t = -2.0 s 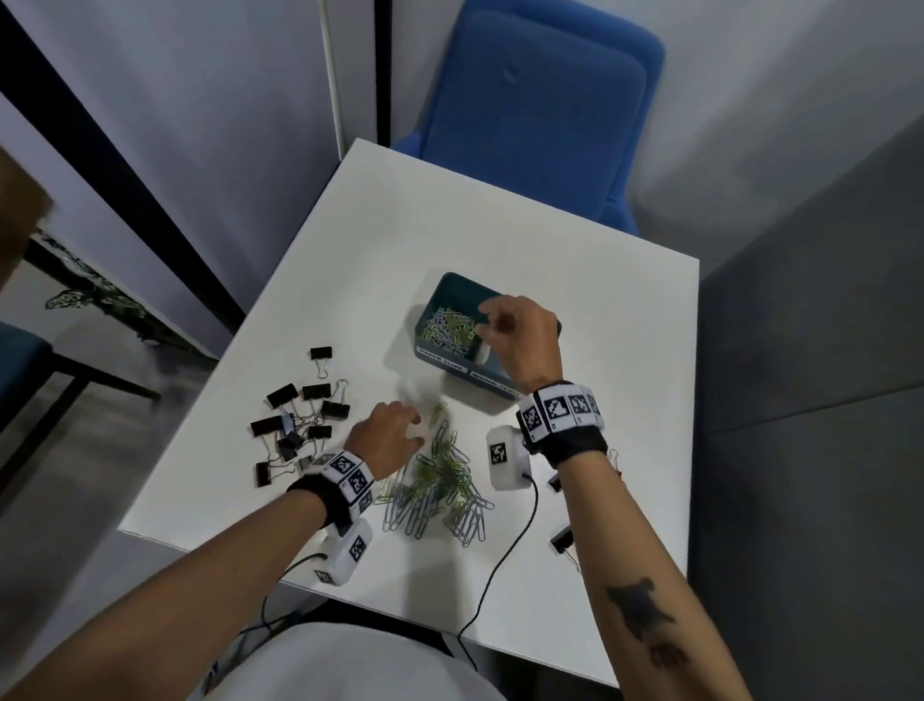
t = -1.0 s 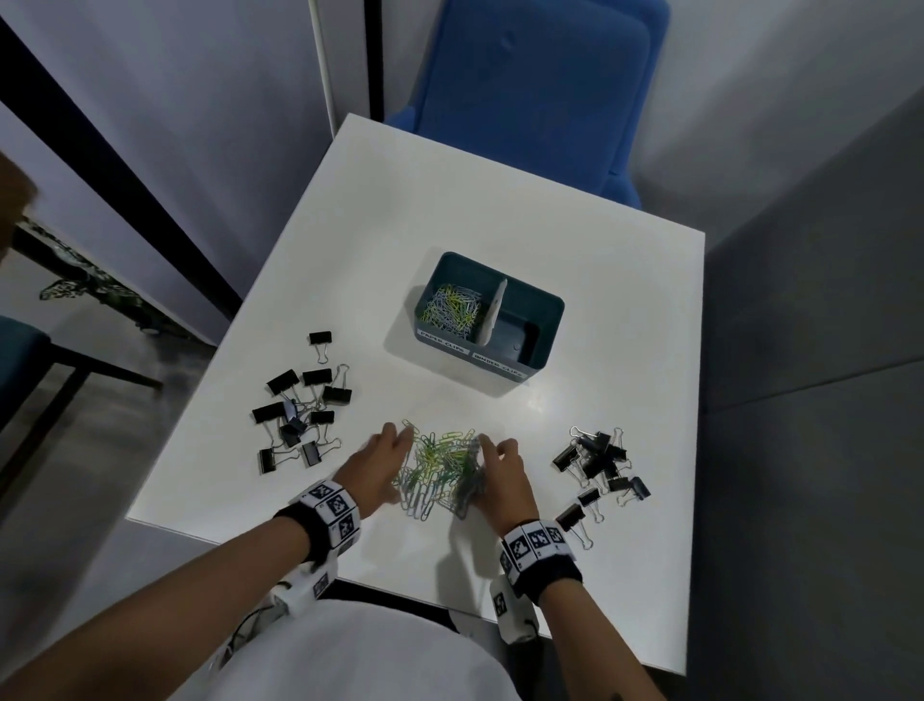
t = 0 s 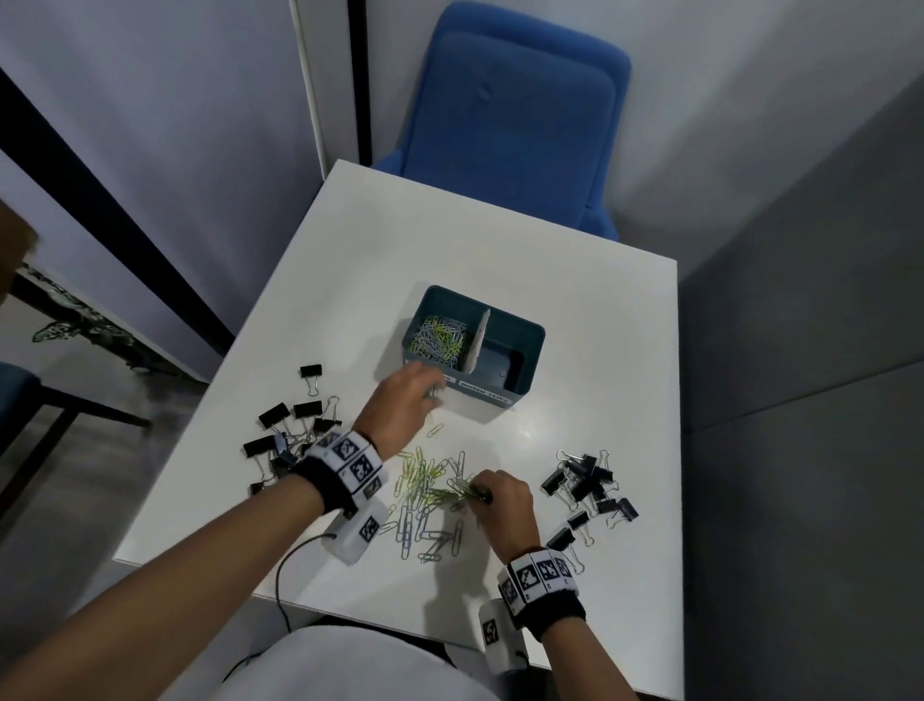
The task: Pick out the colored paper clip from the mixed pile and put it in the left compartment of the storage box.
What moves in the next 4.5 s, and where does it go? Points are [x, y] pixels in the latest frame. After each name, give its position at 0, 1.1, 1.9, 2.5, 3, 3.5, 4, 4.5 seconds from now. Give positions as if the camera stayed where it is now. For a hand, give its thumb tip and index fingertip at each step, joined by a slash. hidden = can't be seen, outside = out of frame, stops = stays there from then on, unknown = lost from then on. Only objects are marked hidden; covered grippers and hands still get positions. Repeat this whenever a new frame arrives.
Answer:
left hand: [438, 400]/[443, 392] [427, 503]/[424, 427] [399, 549]/[402, 471] [420, 525]/[426, 433] [402, 526]/[431, 481] [413, 473]/[417, 472] [448, 343]/[456, 327] [389, 459]/[397, 441]
right hand: [472, 500]/[472, 501] [453, 460]/[464, 421] [455, 555]/[472, 497] [427, 577]/[465, 476] [439, 509]/[442, 474] [461, 494]/[457, 493] [471, 470]/[465, 471] [459, 327]/[461, 333]

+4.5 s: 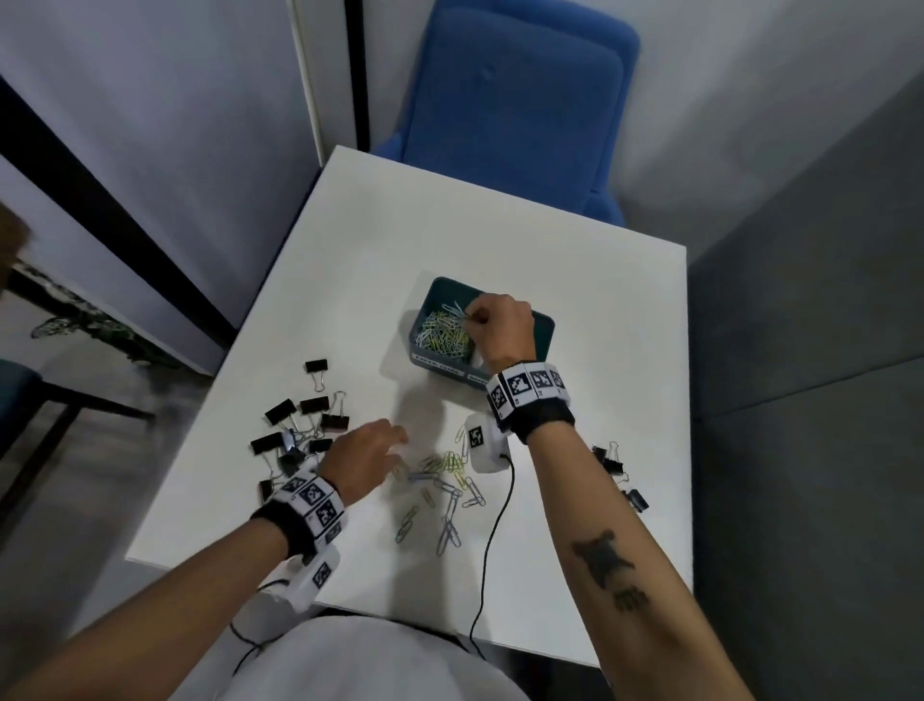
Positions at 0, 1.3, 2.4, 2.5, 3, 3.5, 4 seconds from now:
left hand: [399, 455]/[405, 437] [423, 517]/[428, 442] [461, 329]/[460, 313] [451, 322]/[448, 306] [409, 473]/[409, 417] [425, 482]/[428, 473] [423, 515]/[444, 460]
right hand: [468, 321]/[470, 327] [446, 517]/[475, 447] [472, 470]/[464, 471] [480, 444]/[471, 444] [459, 378]/[461, 360] [455, 484]/[462, 477] [450, 504]/[447, 462]

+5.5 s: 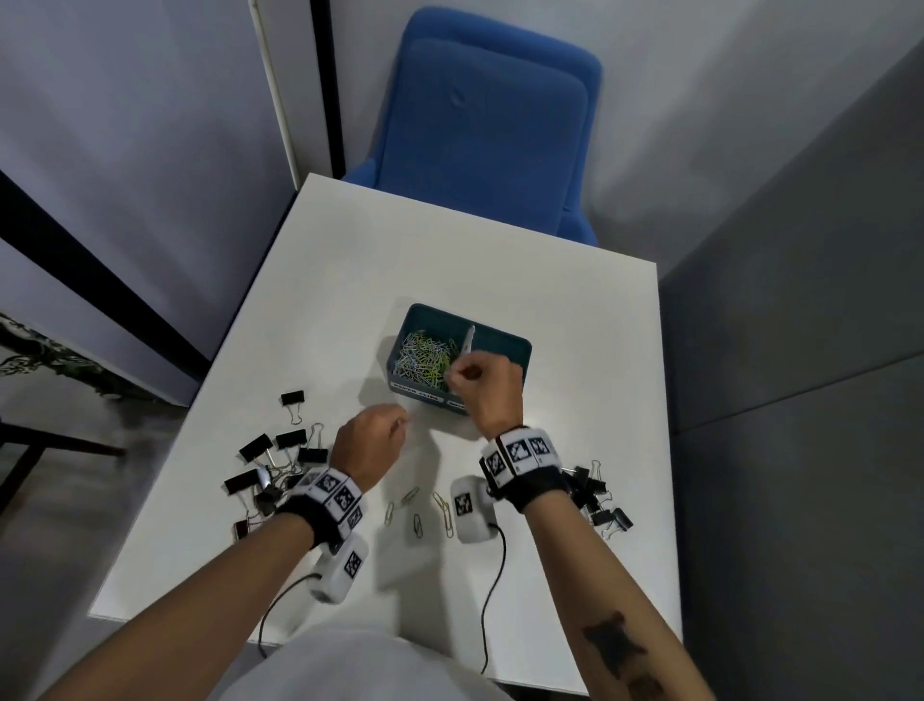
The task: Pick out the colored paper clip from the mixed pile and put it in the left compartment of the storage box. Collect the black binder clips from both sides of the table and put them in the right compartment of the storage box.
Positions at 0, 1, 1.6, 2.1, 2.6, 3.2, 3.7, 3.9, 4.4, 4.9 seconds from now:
bunch of colored paper clips: [423, 513] [425, 517] [417, 516] [419, 507] hidden hidden hidden hidden [425, 356] [425, 356]
black binder clip: [292, 397] [292, 397] [292, 397] [292, 397] [292, 397] [292, 397] [292, 397] [292, 397] [328, 416] [364, 434]
left hand: [402, 424]/[407, 425] [387, 535]/[396, 525] [388, 539]/[394, 523] [386, 493]/[391, 495] [388, 511]/[390, 509] [425, 381]/[427, 378] [383, 388]/[387, 381] [348, 441]/[358, 431] [332, 422]/[309, 378] [382, 485]/[373, 431]
right hand: [448, 376]/[448, 374] [446, 528]/[447, 530] [431, 519]/[428, 518] [429, 509]/[431, 515] [455, 510]/[449, 512] [449, 533]/[445, 528] [452, 491]/[458, 482] [441, 411]/[447, 401] [500, 388]/[509, 371] [533, 481]/[559, 474]

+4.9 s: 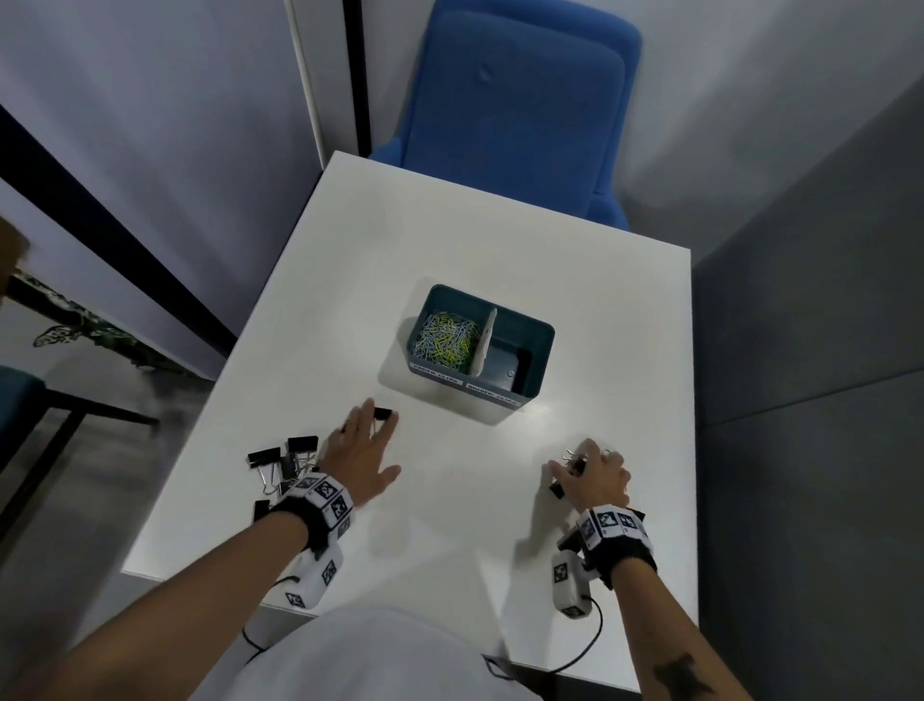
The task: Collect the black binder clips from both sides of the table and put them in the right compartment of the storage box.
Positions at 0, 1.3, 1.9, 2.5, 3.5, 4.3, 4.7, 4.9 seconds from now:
left hand: [399, 464]/[392, 411] [369, 517]/[384, 436] [395, 470]/[376, 399] [423, 498]/[440, 436] [428, 502]/[438, 458] [515, 372]/[517, 359] [439, 394]/[432, 384] [440, 458]/[430, 380]
right hand: [550, 468]/[577, 463] [445, 490]/[484, 447] [528, 539]/[583, 514] [462, 516]/[486, 469] [453, 505]/[458, 456] [505, 476]/[508, 482] [532, 362]/[550, 344] [528, 417]/[553, 395]

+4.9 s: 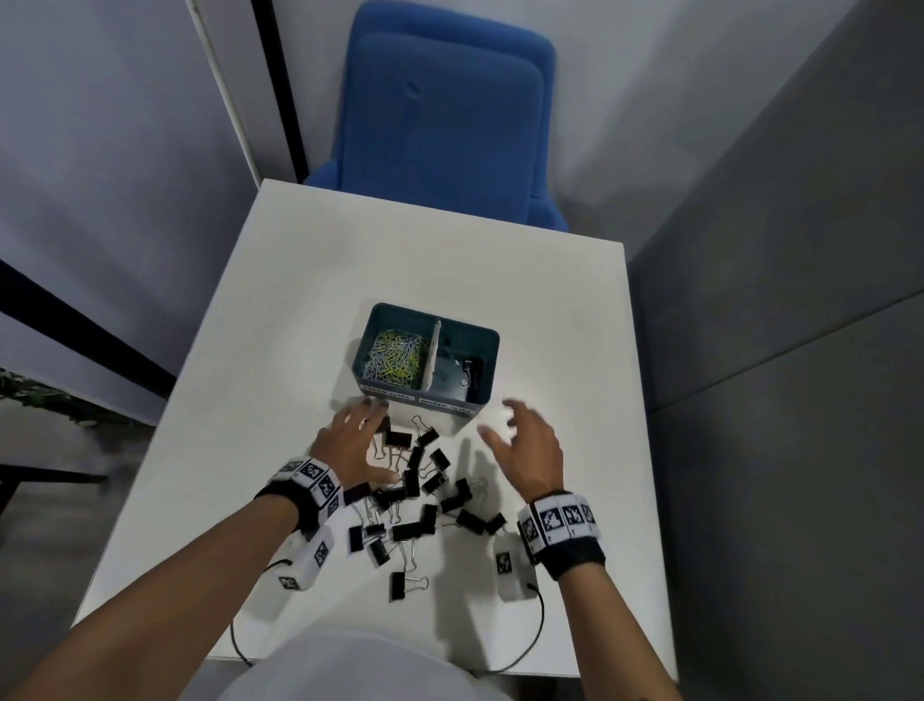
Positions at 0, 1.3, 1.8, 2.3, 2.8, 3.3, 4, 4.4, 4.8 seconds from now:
left hand: [400, 477]/[383, 399] [469, 371]/[472, 344] [363, 552]/[377, 454] [379, 507]/[383, 476] [382, 469]/[387, 468] [446, 408]/[449, 399] [397, 566]/[385, 475] [408, 499]/[412, 416] [401, 478]/[418, 439]
right hand: [480, 425]/[503, 400] [476, 449]/[473, 432] [459, 469]/[455, 428] [444, 508]/[437, 475] [466, 490]/[471, 480] [476, 380]/[493, 363] [421, 490]/[433, 438] [443, 533]/[444, 448] [438, 513]/[441, 475]

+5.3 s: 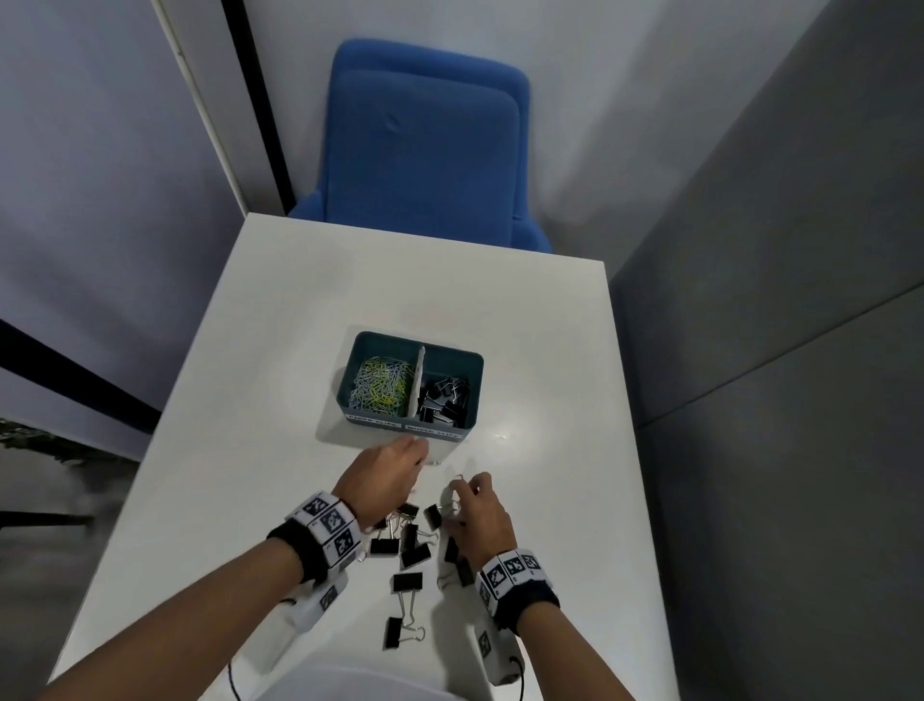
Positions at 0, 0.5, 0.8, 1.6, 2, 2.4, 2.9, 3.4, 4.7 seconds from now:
left hand: [415, 468]/[418, 463] [404, 469]/[409, 442] [352, 560]/[370, 491] [392, 479]/[392, 474] [426, 443]/[433, 415] [362, 569]/[398, 494] [353, 557]/[383, 528] [353, 572]/[382, 530] [402, 650]/[400, 522]
right hand: [451, 519]/[451, 497] [468, 511]/[461, 504] [458, 509]/[454, 491] [460, 459]/[467, 437] [470, 581]/[458, 502] [447, 556]/[438, 511] [454, 539]/[446, 525] [469, 468]/[465, 461] [448, 570]/[436, 481]

